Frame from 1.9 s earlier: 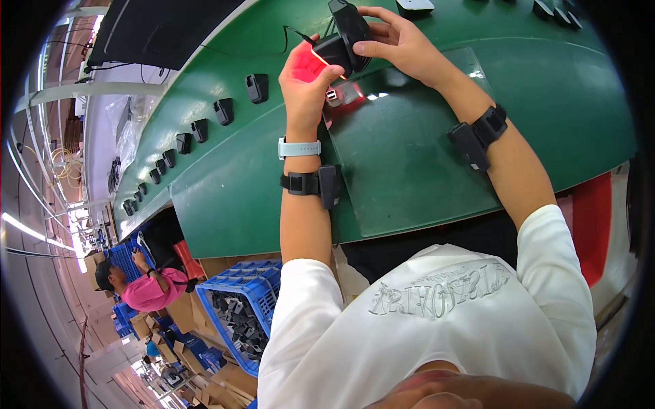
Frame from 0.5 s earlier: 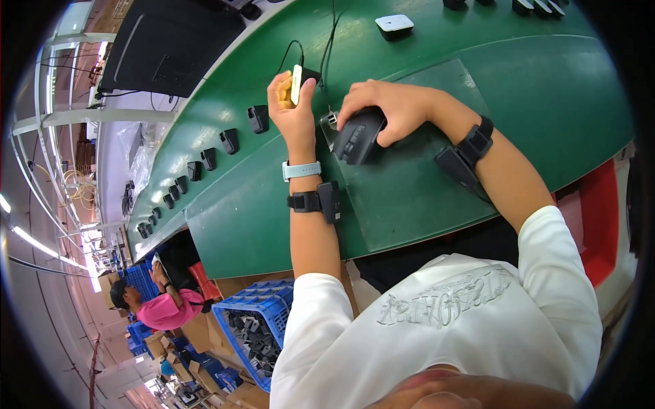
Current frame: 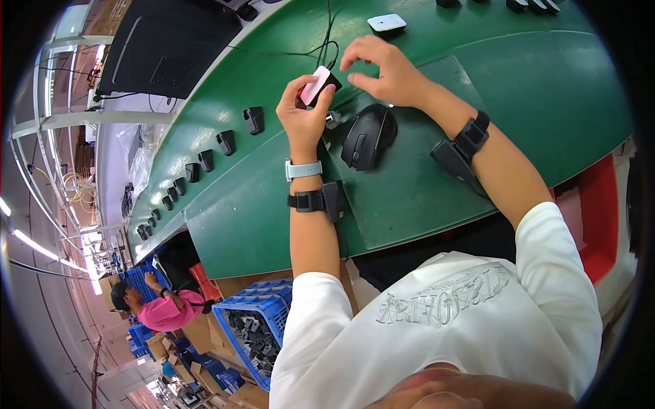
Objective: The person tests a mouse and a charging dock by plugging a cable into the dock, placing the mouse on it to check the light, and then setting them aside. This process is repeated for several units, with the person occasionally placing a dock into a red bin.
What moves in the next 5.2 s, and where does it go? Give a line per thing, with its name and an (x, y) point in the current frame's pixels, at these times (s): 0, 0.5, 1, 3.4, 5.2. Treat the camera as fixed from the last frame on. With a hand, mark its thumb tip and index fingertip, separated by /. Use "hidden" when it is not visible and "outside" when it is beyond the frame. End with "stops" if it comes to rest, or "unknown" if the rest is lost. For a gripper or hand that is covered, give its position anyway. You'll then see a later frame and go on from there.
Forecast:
black charging dock with white base: (320, 87) (326, 91) (326, 92) (269, 108) (269, 108)
black charging dock with white base: (387, 26) (387, 26) (387, 26) (323, 77) (291, 85)
black charging cable: (333, 62) (342, 70) (344, 73) (351, 71) (295, 67)
left hand: (330, 86)/(315, 79) (338, 92)/(325, 84) (337, 95)/(323, 85) (339, 85)/(313, 63) (270, 83)/(278, 75)
right hand: (355, 87)/(345, 75) (347, 77)/(342, 68) (348, 82)/(344, 74) (346, 83)/(357, 71) (383, 134)/(339, 120)

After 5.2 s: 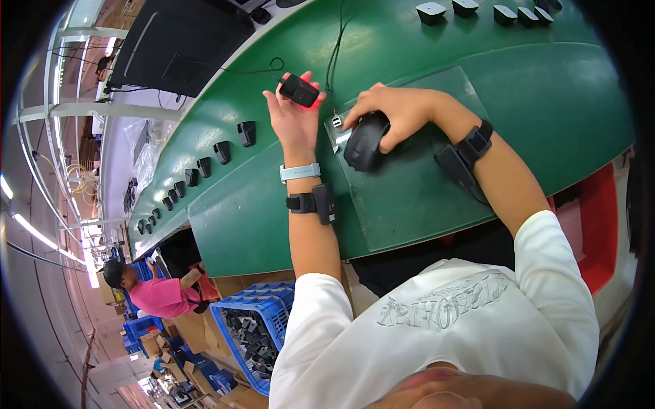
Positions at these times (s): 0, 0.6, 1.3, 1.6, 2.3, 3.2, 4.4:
black computer mouse: (367, 141) (342, 59) (340, 75) (342, 68) (368, 140) stops
black charging dock with white base: (299, 91) (331, 81) (329, 98) (329, 91) (331, 92) (330, 96) (334, 89)
black charging cable: (281, 74) (281, 74) (281, 74) (281, 74) (355, 75) (352, 81) (358, 76)
left hand: (278, 88)/(287, 80) (337, 89)/(317, 69) (349, 103)/(337, 88) (336, 90)/(328, 76) (344, 91)/(331, 84) (344, 98)/(332, 89) (342, 100)/(341, 80)
right hand: (390, 145)/(346, 128) (347, 76)/(344, 44) (346, 103)/(341, 56) (348, 97)/(344, 55) (361, 99)/(354, 82) (355, 87)/(353, 83) (356, 84)/(356, 79)

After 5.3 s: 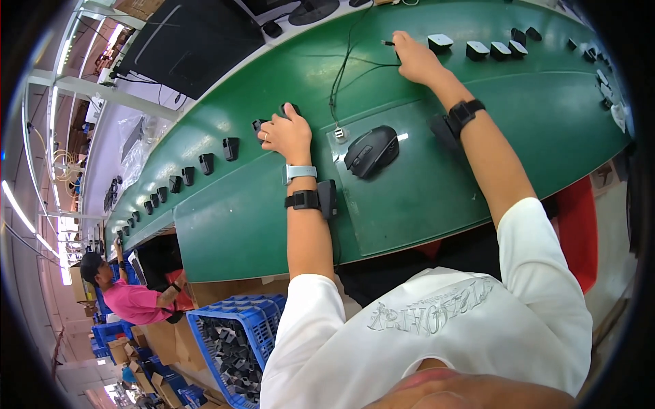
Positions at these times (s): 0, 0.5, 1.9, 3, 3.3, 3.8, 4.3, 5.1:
black computer mouse: (372, 151) (372, 151) (372, 151) (364, 76) (361, 74) (361, 90) (359, 94) (357, 99)
black charging dock with white base: (290, 109) (274, 122) stops
black charging dock with white base: (381, 72) (350, 92) (350, 125) (338, 99) (350, 101) (338, 116) (337, 118) (332, 123)
black charging cable: (389, 43) (368, 73) (364, 95) (327, 78) stops
left hand: (293, 107)/(280, 117) (374, 112)/(343, 80) (355, 141)/(361, 104) (335, 104)/(326, 85) (350, 111)/(332, 88) (354, 128)/(345, 107) stops
right hand: (408, 61)/(401, 47) (362, 96)/(349, 78) (369, 114)/(373, 111) (370, 81)/(363, 58) (369, 94)/(362, 58) (366, 116)/(357, 70) (365, 119)/(356, 72) (361, 125)/(352, 77)

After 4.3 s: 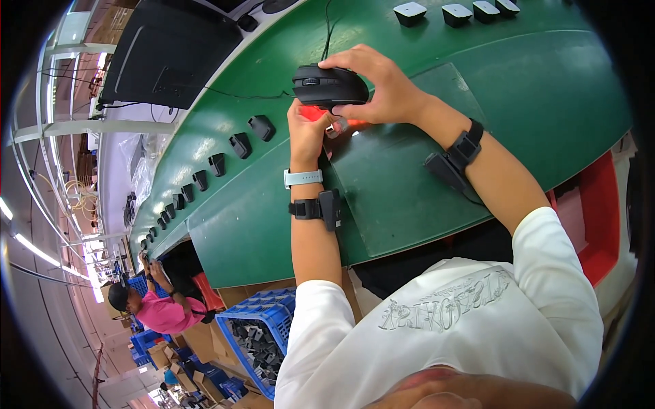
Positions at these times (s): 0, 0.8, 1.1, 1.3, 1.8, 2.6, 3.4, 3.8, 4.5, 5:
black computer mouse: (330, 86) (329, 90) (346, 114) (359, 141) (369, 140) stops
black charging dock with white base: (318, 107) (314, 113) (292, 100) (301, 98) (326, 101) (324, 103) (324, 103) (326, 95) (278, 108) (270, 121)
black charging dock with white base: (410, 13) (410, 13) (410, 13) (410, 13) (410, 13) (410, 13) (410, 13) (410, 13) (378, 28) (297, 95)
black charging cable: (286, 93) (286, 93) (286, 93) (286, 93) (332, 84) (333, 86) (340, 89) (341, 87) (381, 21) (330, 70)
left hand: (338, 111)/(324, 94) (335, 110)/(324, 96) (303, 95)/(286, 80) (314, 93)/(291, 86) (340, 100)/(324, 90) (340, 102)/(325, 93) (338, 103)/(325, 91) (339, 107)/(331, 82) (271, 103)/(274, 114) (322, 98)/(298, 76)
right hand: (341, 105)/(323, 65) (340, 112)/(320, 71) (367, 124)/(332, 102) (382, 148)/(345, 133) (347, 80)/(339, 71) (347, 84)/(340, 78) (348, 90)/(345, 83) (348, 88)/(351, 83) (385, 27)/(381, 19) (334, 83)/(351, 69)

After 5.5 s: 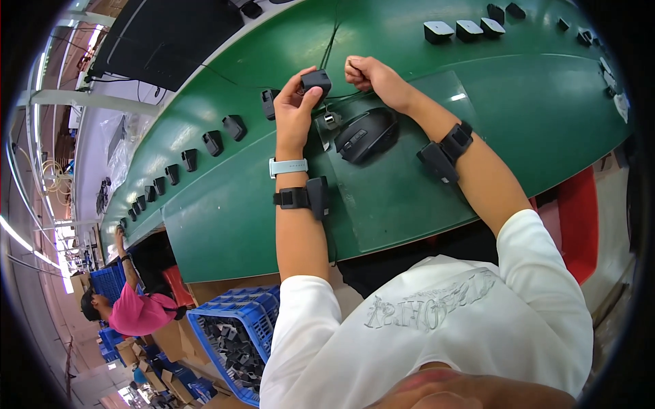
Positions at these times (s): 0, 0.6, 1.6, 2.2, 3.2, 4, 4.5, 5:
black computer mouse: (366, 135) (366, 135) (363, 128) (355, 59) (340, 71) (360, 134) (370, 132) (370, 132)
black charging dock with white base: (315, 83) (323, 91) (283, 80) (314, 77) (328, 90) (326, 77) (333, 80) (338, 83)
black charging cable: (350, 63) (340, 86) (291, 67) (291, 67) (291, 67) (291, 67) (291, 67) (357, 71)
left hand: (321, 87)/(313, 65) (331, 105)/(321, 79) (294, 77)/(285, 68) (312, 79)/(307, 62) (339, 97)/(326, 78) (333, 82)/(312, 72) (340, 89)/(326, 77) (351, 93)/(338, 79)
right hand: (349, 63)/(355, 77) (337, 89)/(344, 92) (383, 143)/(338, 113) (368, 52)/(356, 40) (351, 97)/(346, 52) (381, 141)/(349, 123) (370, 127)/(350, 107) (360, 78)/(355, 69)

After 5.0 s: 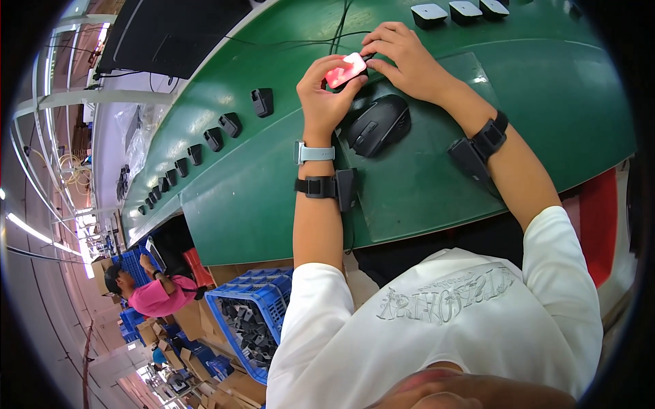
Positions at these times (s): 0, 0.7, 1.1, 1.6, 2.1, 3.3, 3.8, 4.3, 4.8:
black charging dock with white base: (346, 71) (347, 72) (349, 74) (354, 71) (305, 64) (293, 85) stops
black charging dock with white base: (429, 15) (429, 15) (429, 15) (429, 15) (429, 15) (421, 21) (389, 52) (385, 52) (372, 49)
black charging cable: (367, 56) (370, 59) (374, 66) (379, 59) (391, 35) (403, 39) (398, 50) (390, 65) (391, 65)
left hand: (364, 78)/(349, 64) (363, 79)/(348, 65) (362, 86)/(351, 66) (354, 86)/(351, 62) (310, 71)/(291, 64) (329, 63)/(321, 60) (378, 76)/(355, 43) (373, 69)/(348, 45) (365, 67)/(343, 45)
right hand: (373, 63)/(368, 53) (373, 65)/(368, 56) (374, 73)/(375, 67) (372, 65)/(375, 62) (381, 48)/(388, 39) (402, 35)/(406, 8) (361, 69)/(355, 45) (360, 74)/(355, 46) (366, 71)/(357, 52)

